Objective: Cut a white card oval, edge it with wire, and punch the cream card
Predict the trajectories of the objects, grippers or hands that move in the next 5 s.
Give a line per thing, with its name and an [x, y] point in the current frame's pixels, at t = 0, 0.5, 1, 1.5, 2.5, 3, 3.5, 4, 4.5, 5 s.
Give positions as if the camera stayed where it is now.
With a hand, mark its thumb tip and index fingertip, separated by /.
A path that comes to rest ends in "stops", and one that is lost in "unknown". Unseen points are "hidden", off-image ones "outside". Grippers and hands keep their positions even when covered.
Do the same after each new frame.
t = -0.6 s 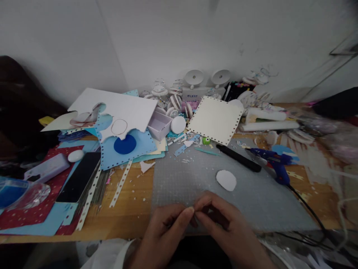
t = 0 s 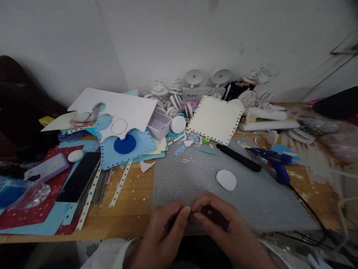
thin silver wire: [192, 211] [191, 212] [191, 218] [196, 227] [201, 233] [196, 231] [194, 225] [191, 222] [191, 212] [192, 210]
left hand: [188, 209]/[187, 230] [185, 215]/[190, 220] [187, 218]/[187, 235] [191, 226]/[193, 226] [199, 238]/[201, 245] [192, 226]/[184, 248] [189, 225]/[184, 244] [189, 214]/[184, 239] [181, 213]/[187, 196] [175, 214]/[188, 200]
right hand: [195, 214]/[192, 216] [194, 214]/[193, 217] [197, 219]/[194, 224] [208, 233]/[198, 235] [203, 220]/[202, 232] [208, 239]/[195, 238] [193, 228]/[196, 236] [191, 228]/[194, 234] [199, 216]/[197, 218] [199, 215]/[195, 217]

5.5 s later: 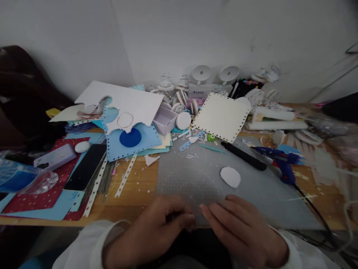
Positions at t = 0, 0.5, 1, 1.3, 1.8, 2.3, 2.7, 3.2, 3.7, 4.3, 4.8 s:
thin silver wire: [197, 214] [199, 205] [196, 207] [200, 214] [200, 215] [197, 220] [198, 207] [199, 223] [196, 208] [202, 219] [195, 166]
left hand: [192, 215]/[192, 230] [190, 215]/[198, 207] [193, 203]/[185, 214] [195, 217]/[195, 218] [195, 215]/[196, 223] [198, 217]/[186, 228] [187, 208]/[196, 196] [194, 221]/[194, 243] [183, 213]/[194, 209] [192, 221]/[198, 215] [194, 166]/[188, 178]
right hand: [218, 228]/[199, 218] [208, 209]/[199, 206] [211, 214]/[199, 210] [206, 215]/[203, 209] [201, 218]/[204, 215] [210, 231]/[197, 227] [208, 208]/[201, 212] [217, 238]/[195, 238] [208, 222]/[200, 215] [206, 228]/[206, 225] [203, 172]/[200, 177]

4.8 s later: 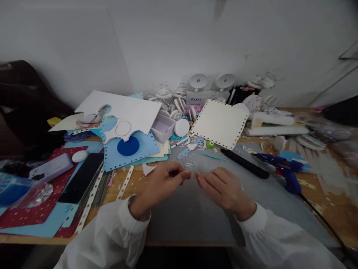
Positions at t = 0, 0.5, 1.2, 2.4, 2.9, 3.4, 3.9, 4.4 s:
left hand: [191, 174]/[185, 187] [185, 170]/[186, 168] [186, 176]/[187, 177] [183, 172]/[189, 165] [183, 177]/[189, 177] [184, 177]/[190, 171] [186, 177]/[185, 177] [185, 171]/[186, 168]
right hand: [201, 180]/[198, 186] [193, 171]/[192, 169] [197, 174]/[195, 176] [200, 173]/[197, 175] [201, 174]/[201, 183] [198, 174]/[198, 177] [197, 175]/[195, 177] [197, 171]/[190, 168]

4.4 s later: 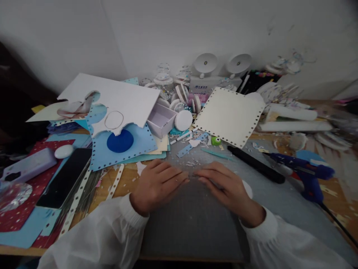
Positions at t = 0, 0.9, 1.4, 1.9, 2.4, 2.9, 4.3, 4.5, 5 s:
thin silver wire: [192, 176] [194, 182] [198, 176] [199, 179] [200, 180] [196, 179] [195, 185] [194, 183] [196, 176]
left hand: [187, 178]/[189, 174] [185, 181]/[183, 189] [182, 180]/[193, 173] [183, 181]/[191, 182] [192, 185]/[191, 184] [187, 177]/[185, 180] [186, 183]/[186, 176] [185, 180]/[182, 179] [184, 176]/[183, 174]
right hand: [202, 178]/[194, 174] [202, 186]/[199, 186] [204, 179]/[204, 180] [214, 184]/[203, 179] [210, 181]/[205, 178] [206, 183]/[203, 182] [205, 189]/[200, 182] [206, 185]/[201, 185] [210, 176]/[205, 174]

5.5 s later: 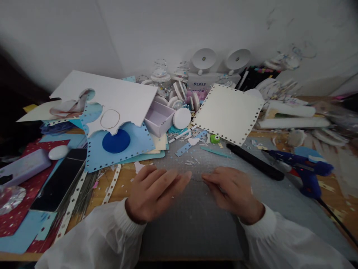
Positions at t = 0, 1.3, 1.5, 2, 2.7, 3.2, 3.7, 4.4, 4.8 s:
thin silver wire: [196, 177] [195, 221] [196, 232] [196, 241] [200, 242] [200, 248] [198, 255] [193, 235] [199, 255]
left hand: [178, 181]/[190, 176] [160, 234]/[176, 216] [159, 253]/[176, 229] [164, 245]/[175, 229] [179, 247]/[182, 233] [177, 256]/[183, 241] [175, 255]/outside [169, 248]/[174, 240] [174, 249]/[169, 261]
right hand: [207, 180]/[203, 181] [212, 218]/[205, 206] [211, 232]/[214, 229] [218, 243]/[221, 246] [232, 243]/[227, 249] [220, 241]/[224, 248] outside [215, 236]/[218, 245] outside/[217, 266]

